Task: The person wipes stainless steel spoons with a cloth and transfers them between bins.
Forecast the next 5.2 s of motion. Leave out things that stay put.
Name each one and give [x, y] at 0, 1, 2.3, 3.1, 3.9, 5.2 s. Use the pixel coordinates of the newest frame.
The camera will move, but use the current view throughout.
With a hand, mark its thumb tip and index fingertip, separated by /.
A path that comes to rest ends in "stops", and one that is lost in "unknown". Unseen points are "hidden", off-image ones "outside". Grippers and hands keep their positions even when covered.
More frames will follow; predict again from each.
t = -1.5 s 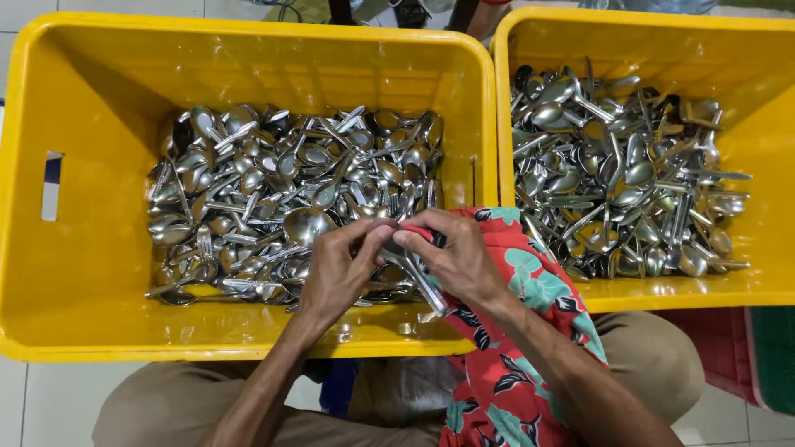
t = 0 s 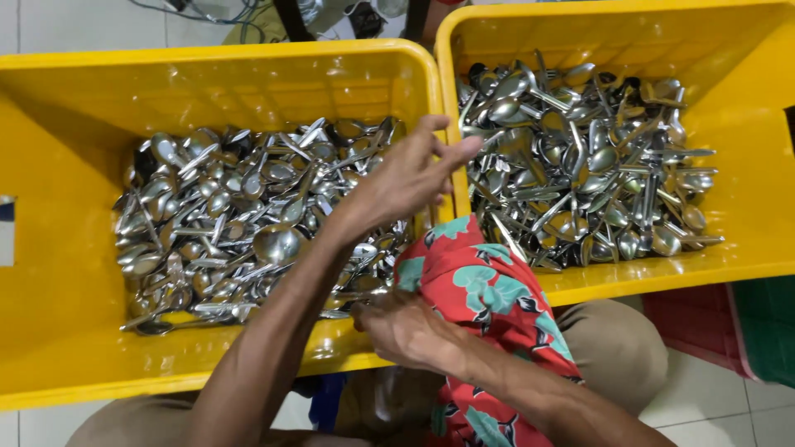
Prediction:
red floral cloth: [487, 310] [487, 310] [474, 330] [468, 325] [474, 324] [475, 331]
stainless steel spoon: hidden hidden hidden [335, 249] [290, 210] [339, 221]
left hand: [475, 141]/[447, 128] [312, 163]/[302, 154] [279, 226]/[267, 228] [324, 224]/[327, 232] [283, 202]/[298, 209] [323, 241]/[347, 253]
right hand: [378, 336]/[366, 321] [374, 324]/[361, 295] [410, 204]/[415, 196] [360, 258]/[355, 257] [380, 261]/[385, 278] [408, 205]/[411, 207]

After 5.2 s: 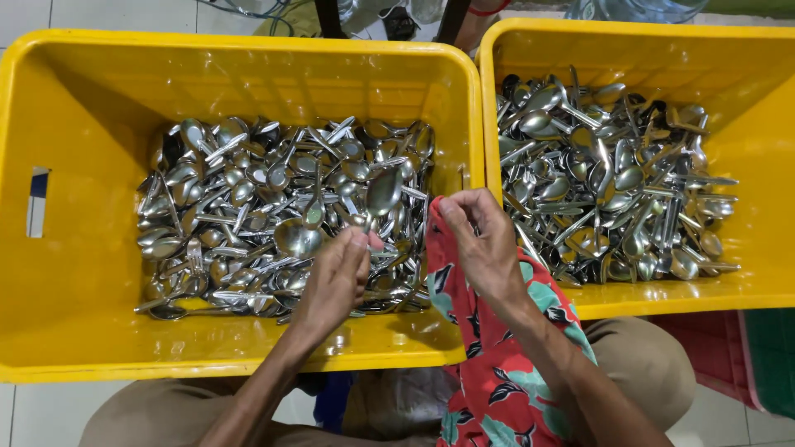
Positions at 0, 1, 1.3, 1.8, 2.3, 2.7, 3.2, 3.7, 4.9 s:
red floral cloth: [503, 335] [517, 324] [519, 326] [512, 333] [504, 333] [494, 327] [507, 331] [518, 322] [521, 323]
stainless steel spoon: [375, 217] [392, 245] [391, 246] [396, 245] [364, 219] [373, 217] [351, 213] [400, 244] [392, 256]
left hand: [358, 236]/[380, 250] [380, 256]/[391, 280] [382, 257]/[391, 282] [377, 254]/[386, 280] [382, 239]/[380, 252] [398, 260]/[401, 242] [380, 246]/[370, 252] [389, 253]/[401, 282] [392, 264]/[393, 264]
right hand: [446, 206]/[447, 208] [403, 242]/[402, 227] [413, 233]/[415, 221] [435, 206]/[439, 197] [445, 238]/[440, 231] [445, 231]/[436, 226] [408, 282]/[395, 258] [436, 227]/[434, 204] [402, 248]/[391, 223]

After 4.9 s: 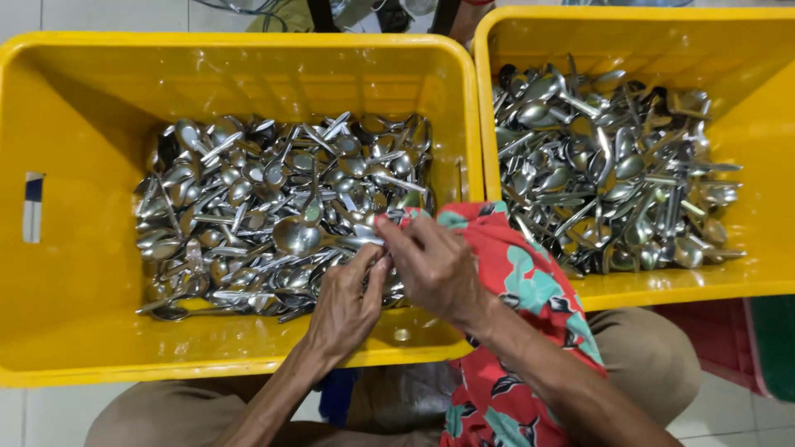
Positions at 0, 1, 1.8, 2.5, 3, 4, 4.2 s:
red floral cloth: [515, 317] [501, 323] [501, 323] [492, 322] [498, 315] [500, 327] [509, 326]
stainless steel spoon: [383, 251] [398, 225] [397, 243] [490, 176] [388, 246] [621, 175] [621, 175]
left hand: [383, 259]/[385, 259] [396, 250]/[405, 263] [408, 259]/[411, 264] [386, 256]/[400, 272] [360, 242]/[369, 254] [390, 247]/[404, 243] [342, 194]/[353, 197]
right hand: [393, 243]/[380, 217] [415, 234]/[409, 229] [415, 229]/[414, 245] [528, 144]/[518, 153] [398, 305]/[385, 277] [419, 266]/[412, 220] [407, 272]/[394, 248]

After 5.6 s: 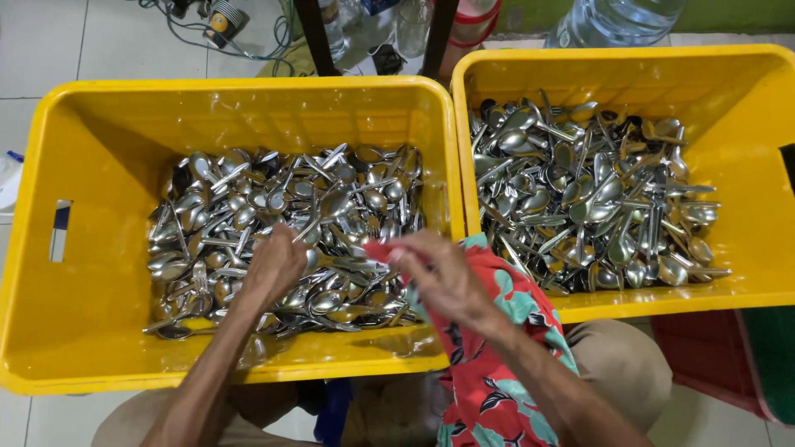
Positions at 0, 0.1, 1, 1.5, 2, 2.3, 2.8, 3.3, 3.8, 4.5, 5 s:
red floral cloth: [497, 341] [499, 338] [488, 306] [486, 312] [476, 315] [476, 313] [481, 318] [483, 314] [480, 308] [470, 317] [474, 314]
stainless steel spoon: [313, 223] [320, 213] [369, 241] [372, 243] [353, 238] [361, 242] [369, 249] [372, 249] [373, 233] [364, 232] [381, 235]
left hand: [295, 245]/[294, 251] [306, 233]/[312, 245] [349, 260]/[357, 280] [356, 264]/[362, 281] [334, 251]/[352, 273] [344, 258]/[347, 285] [356, 271]/[349, 288] [360, 271]/[353, 279] [352, 265]/[355, 281] [371, 263]/[371, 275] [361, 264]/[363, 273]
right hand: [394, 258]/[388, 253] [424, 207]/[416, 201] [372, 228]/[375, 219] [391, 202]/[400, 203] [423, 187]/[424, 182] [396, 216]/[391, 192] [399, 219]/[386, 202] [399, 204]/[390, 194] [370, 243]/[362, 227] [398, 218]/[392, 227] [381, 247]/[393, 261]

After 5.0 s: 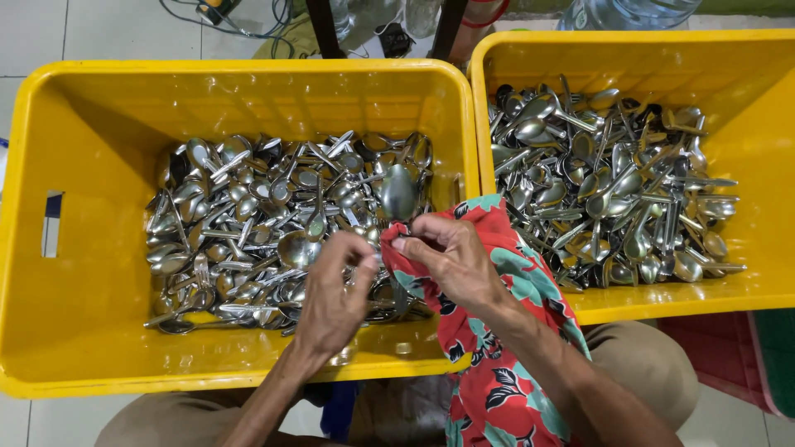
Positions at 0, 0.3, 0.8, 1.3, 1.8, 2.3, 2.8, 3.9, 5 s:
stainless steel spoon: [399, 230] [391, 233] [411, 235] [429, 227] [476, 176] [380, 229] [388, 236] [425, 230] [377, 233]
left hand: [379, 261]/[379, 270] [397, 271]/[400, 263] [398, 268]/[404, 271] [406, 263]/[419, 261] [378, 260]/[397, 254] [339, 234]/[359, 241] [381, 258]/[386, 271] [397, 254]/[419, 263] [373, 243]/[388, 241]
right hand: [399, 243]/[410, 258] [396, 252]/[402, 262] [405, 222]/[399, 228] [438, 182]/[437, 198] [526, 141]/[518, 152] [378, 287]/[375, 263] [380, 319]/[375, 288] [419, 216]/[426, 244] [404, 270]/[386, 241]

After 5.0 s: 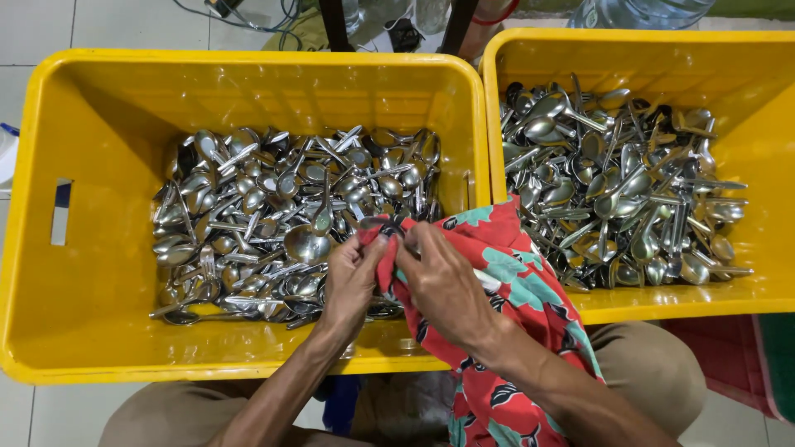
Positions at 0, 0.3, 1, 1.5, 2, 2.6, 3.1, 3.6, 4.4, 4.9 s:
red floral cloth: [503, 317] [498, 318] [503, 313] [484, 315] [495, 315] [499, 305] [497, 310] [510, 335] [512, 322] [516, 333]
stainless steel spoon: hidden hidden hidden hidden hidden hidden hidden [288, 198] [401, 251] [399, 253]
left hand: [383, 238]/[397, 237] [361, 225]/[371, 265] [373, 246]/[406, 249] [377, 259]/[391, 256] [370, 242]/[383, 247] [389, 170]/[391, 164] [332, 177]/[327, 158] [291, 223]/[289, 225] [382, 271]/[389, 289] [380, 270]/[389, 288]
right hand: [414, 265]/[397, 236] [408, 258]/[416, 263] [396, 282]/[415, 212] [436, 244]/[440, 247] [394, 289]/[398, 294] [366, 347]/[365, 319] [377, 316]/[383, 277] [455, 227]/[441, 206] [412, 240]/[412, 222] [426, 211]/[431, 208]

